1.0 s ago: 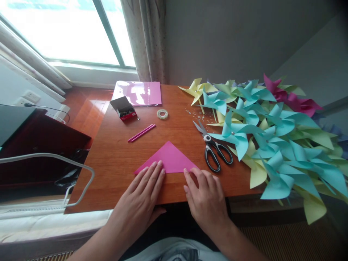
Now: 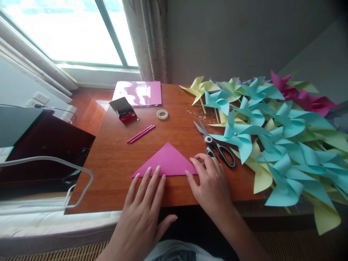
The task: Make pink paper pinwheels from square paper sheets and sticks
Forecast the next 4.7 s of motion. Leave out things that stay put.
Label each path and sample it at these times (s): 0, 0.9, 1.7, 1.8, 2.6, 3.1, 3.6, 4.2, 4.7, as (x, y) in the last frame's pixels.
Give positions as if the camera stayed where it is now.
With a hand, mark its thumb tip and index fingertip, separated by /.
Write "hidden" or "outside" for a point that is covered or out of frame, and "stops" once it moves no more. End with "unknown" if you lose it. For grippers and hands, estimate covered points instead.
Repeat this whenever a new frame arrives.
pink square paper sheet: (167, 162) (167, 166) (163, 196) (164, 193) (166, 177) (163, 178) (162, 166) (160, 168) (161, 170)
left hand: (173, 214)/(166, 178) (146, 176)/(157, 175) (130, 200)/(138, 212) (129, 196)/(138, 204) (130, 189)/(143, 182) (135, 191)/(147, 183) (141, 181)/(146, 176) (141, 178)/(144, 177) (141, 177)/(144, 176)
right hand: (190, 170)/(190, 160) (191, 185)/(186, 181) (189, 189)/(178, 189) (192, 185)/(183, 185) (190, 179)/(184, 179) (185, 179)/(180, 180) (183, 171)/(176, 170) (185, 170)/(179, 166) (183, 170)/(178, 165)

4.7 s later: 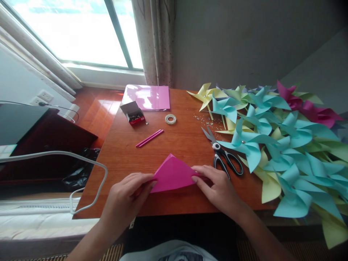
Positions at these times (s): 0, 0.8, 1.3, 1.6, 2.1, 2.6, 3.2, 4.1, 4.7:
pink square paper sheet: (172, 175) (172, 186) (173, 174) (173, 168) (175, 167) (170, 166) (176, 178) (184, 189) (182, 181)
left hand: (154, 183)/(155, 181) (159, 197)/(171, 194) (166, 185)/(172, 187) (167, 181)/(171, 186) (168, 175)/(168, 183) (164, 173)/(164, 179) (173, 168)/(172, 162) (181, 169)/(182, 174) (179, 167)/(178, 172)
right hand: (194, 176)/(189, 171) (180, 217)/(170, 188) (182, 202)/(175, 174) (180, 170)/(177, 170) (176, 149)/(174, 138) (176, 163)/(173, 147) (182, 168)/(180, 167) (186, 166)/(183, 169) (187, 167)/(186, 168)

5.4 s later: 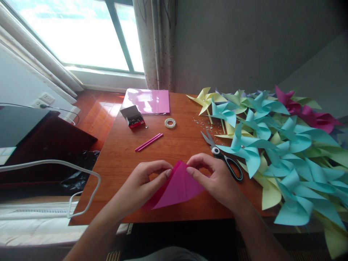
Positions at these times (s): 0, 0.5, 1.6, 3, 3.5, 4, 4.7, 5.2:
pink square paper sheet: (178, 186) (174, 179) (177, 186) (173, 178) (174, 171) (171, 173) (169, 176) (169, 180)
left hand: (174, 172)/(175, 178) (169, 164)/(171, 167) (178, 179)/(171, 174) (167, 169)/(172, 172) (169, 164)/(170, 160) (165, 165)/(170, 157) (166, 159)/(167, 156) (170, 162)/(169, 165)
right hand: (188, 169)/(187, 168) (195, 184)/(191, 186) (187, 207)/(180, 211) (185, 185)/(180, 190) (176, 154)/(175, 158) (175, 155)/(177, 158) (173, 157)/(174, 160) (174, 161)/(174, 162)

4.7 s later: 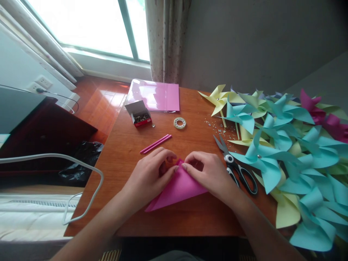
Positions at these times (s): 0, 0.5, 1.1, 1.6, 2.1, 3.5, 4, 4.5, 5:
pink square paper sheet: (179, 187) (180, 193) (182, 194) (183, 194) (183, 194) (185, 179) stops
left hand: (177, 167)/(177, 163) (182, 172)/(179, 174) (181, 172)/(182, 176) (181, 172)/(182, 176) (182, 171)/(183, 176) (196, 217)/(200, 188) (194, 210)/(195, 185) stops
right hand: (184, 165)/(184, 168) (185, 169)/(185, 171) (185, 170)/(183, 173) (186, 170)/(183, 173) (186, 170)/(183, 173) (191, 159)/(189, 162) stops

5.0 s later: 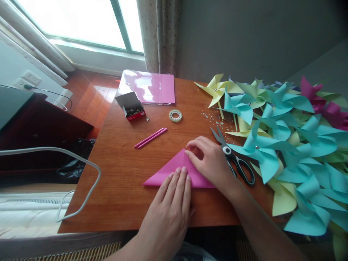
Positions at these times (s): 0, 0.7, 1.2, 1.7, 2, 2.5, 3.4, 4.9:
pink square paper sheet: (181, 170) (180, 170) (181, 171) (182, 170) (183, 171) (183, 172) (184, 172) (194, 205)
left hand: (191, 205)/(190, 179) (206, 235)/(192, 181) (200, 233)/(195, 181) (195, 224)/(195, 182) (199, 230)/(202, 186) (185, 230)/(186, 187) (177, 244)/(173, 201) (184, 193)/(185, 176)
right hand: (187, 152)/(186, 153) (182, 158)/(183, 161) (193, 161)/(188, 156) (216, 185)/(208, 169) (225, 196)/(212, 178) (210, 210)/(201, 189) (204, 185)/(203, 167) (223, 251)/(224, 241)

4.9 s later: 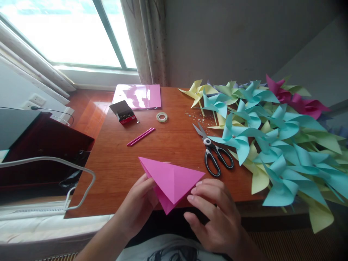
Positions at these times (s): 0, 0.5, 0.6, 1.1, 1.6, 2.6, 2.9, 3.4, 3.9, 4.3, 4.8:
pink square paper sheet: (172, 181) (176, 170) (178, 166) (194, 157) (194, 160) (190, 164) (190, 164) (188, 169) (190, 173) (187, 175) (184, 178)
left hand: (164, 174)/(169, 164) (165, 182)/(169, 154) (170, 181)/(171, 154) (181, 163)/(183, 160) (183, 163)/(183, 168) (182, 162)/(179, 163) (182, 162)/(178, 163) (183, 164)/(180, 163) (182, 167)/(181, 165) (184, 168)/(183, 168) (182, 165)/(181, 166)
right hand: (192, 210)/(188, 198) (192, 187)/(180, 179) (199, 182)/(187, 175) (208, 169)/(208, 161) (206, 176)/(198, 164) (197, 168)/(191, 156) (198, 168)/(191, 156) (191, 171)/(187, 158) (189, 173)/(184, 163) (188, 169)/(184, 170) (189, 166)/(187, 171)

